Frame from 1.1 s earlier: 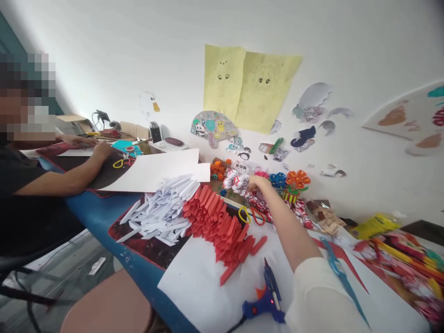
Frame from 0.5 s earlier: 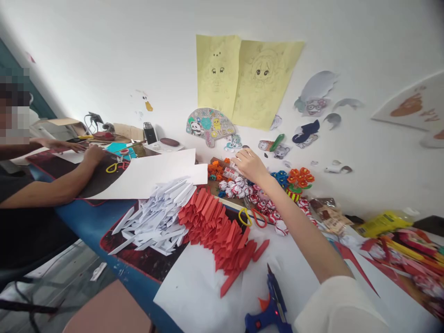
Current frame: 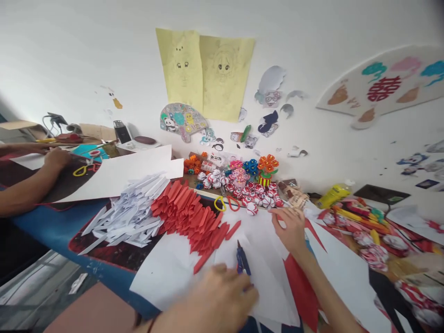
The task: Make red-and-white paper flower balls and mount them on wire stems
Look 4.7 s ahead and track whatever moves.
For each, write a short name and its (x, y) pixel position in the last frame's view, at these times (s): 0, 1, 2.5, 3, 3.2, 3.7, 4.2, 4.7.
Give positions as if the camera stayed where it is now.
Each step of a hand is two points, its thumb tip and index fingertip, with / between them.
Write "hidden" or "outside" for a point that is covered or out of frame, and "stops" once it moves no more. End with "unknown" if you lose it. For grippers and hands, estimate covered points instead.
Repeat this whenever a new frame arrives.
red-and-white paper flower ball: (252, 209) (253, 206) (265, 200) (259, 201) (260, 198) (263, 213) (253, 228) (246, 240)
left hand: (243, 287)/(247, 285) (242, 201)/(240, 201) (211, 163)/(215, 165) (218, 223)/(227, 220) (219, 234)/(231, 229) (254, 229)/(248, 206) (253, 239)/(248, 215) (239, 247)/(240, 229)
right hand: (274, 216)/(268, 213) (254, 213)/(254, 200) (269, 202)/(264, 195) (258, 203)/(259, 197) (261, 201)/(261, 194) (267, 215)/(268, 202) (259, 242)/(263, 212) (243, 249)/(247, 224)

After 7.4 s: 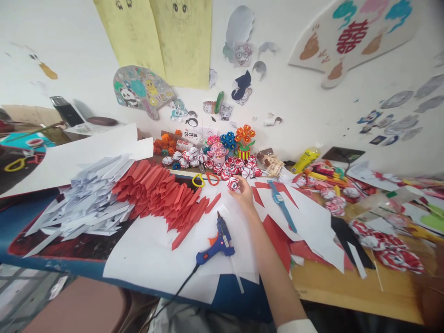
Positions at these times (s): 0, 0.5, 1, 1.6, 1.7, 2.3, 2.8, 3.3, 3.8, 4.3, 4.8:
red-and-white paper flower ball: (234, 185) (235, 185) (242, 183) (256, 201) (260, 208) (251, 218) (241, 224) stops
blue hot glue gun: (221, 241) (221, 241) (221, 241) (220, 240) (221, 239) (222, 241) (214, 236) (199, 230) (197, 231) (198, 233) (203, 237)
right hand: (230, 191)/(235, 177) (230, 192)/(235, 178) (236, 186)/(239, 179) (267, 201)/(252, 201) (271, 207)/(255, 205) (248, 224)/(254, 212) (243, 236)/(244, 224) (221, 243)/(216, 240) (275, 214)/(275, 209) (262, 214)/(260, 207) (235, 180)/(230, 179)

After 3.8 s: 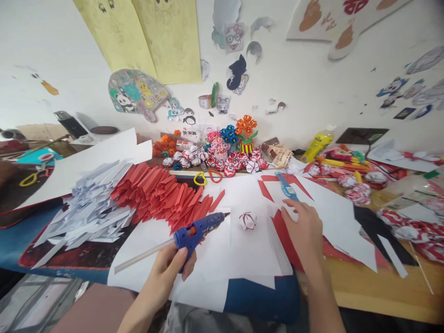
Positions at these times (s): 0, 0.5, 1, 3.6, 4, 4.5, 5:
blue hot glue gun: (196, 232) (198, 235) (204, 239) (187, 257) (185, 255) (184, 257) (191, 257)
thin wire stem: hidden hidden hidden hidden hidden (224, 152) (249, 155)
left hand: (188, 245)/(189, 269) (191, 247)/(187, 273) (191, 249)/(193, 268) (174, 262)/(189, 251) (159, 274)/(187, 258) (160, 276)/(189, 261) (172, 276)/(197, 255)
right hand: (286, 207)/(285, 202) (270, 209)/(268, 201) (237, 174)/(232, 174) (188, 168)/(191, 167) (186, 162)/(187, 164) (224, 160)/(227, 163) (251, 167)/(249, 168)

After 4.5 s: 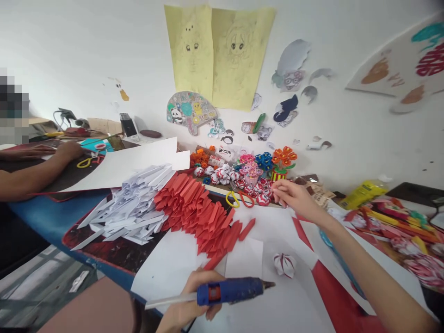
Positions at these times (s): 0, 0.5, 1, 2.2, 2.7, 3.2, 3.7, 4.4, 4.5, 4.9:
blue hot glue gun: (228, 292) (233, 295) (257, 290) (253, 276) (257, 284) stops
scissors with yellow and red handles: (238, 198) (238, 198) (238, 198) (238, 198) (238, 198) (238, 198) (241, 197) (246, 194) (249, 198) (270, 227)
thin wire stem: (273, 182) (303, 192) (305, 199) (300, 191) (298, 193) (296, 192) (297, 190) (298, 192) (300, 192) (305, 189)
left hand: (205, 310)/(228, 297) (215, 313)/(233, 291) (246, 302)/(249, 279) (246, 293)/(243, 268) (251, 266)/(245, 251) (253, 200)/(248, 194) (248, 196)/(243, 190) (254, 195)/(245, 197) unknown
right hand: (273, 190)/(272, 192) (307, 207)/(300, 206) (310, 220)/(302, 216) (296, 222)/(289, 219) (298, 221)/(292, 217) (295, 224)/(290, 219) (296, 224)/(291, 219) (297, 225)/(290, 220) (298, 225)/(291, 220) (307, 225)/(302, 220)

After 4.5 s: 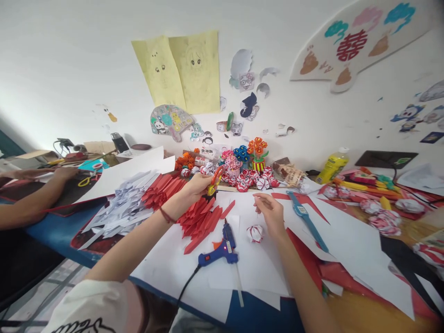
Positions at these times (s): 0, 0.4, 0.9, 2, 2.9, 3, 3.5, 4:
scissors with yellow and red handles: (215, 183) (216, 197) (207, 188) (220, 179) (213, 183) (212, 182) (214, 183) (217, 181)
thin wire stem: (257, 171) (260, 168) (264, 166) (249, 174) (237, 182) stops
right hand: (256, 198)/(255, 196) (262, 196)/(262, 194) (269, 192)/(265, 191) (262, 197)/(257, 197) (254, 198)/(252, 205) stops

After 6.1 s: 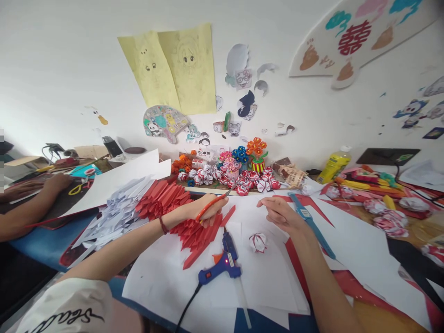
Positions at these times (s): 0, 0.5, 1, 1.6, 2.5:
scissors with yellow and red handles: (217, 201) (212, 192) (241, 204) (246, 209) (242, 210)
thin wire stem: (238, 194) (243, 189) (268, 183) (261, 181) (254, 183)
left hand: (227, 215)/(213, 221) (226, 189)/(216, 204) (242, 208)/(234, 206) (247, 212)/(244, 208) (196, 136)/(199, 145)
right hand: (262, 201)/(258, 208) (266, 195)/(261, 201) (278, 191)/(275, 188) (271, 193)/(270, 190) (263, 194)/(262, 185)

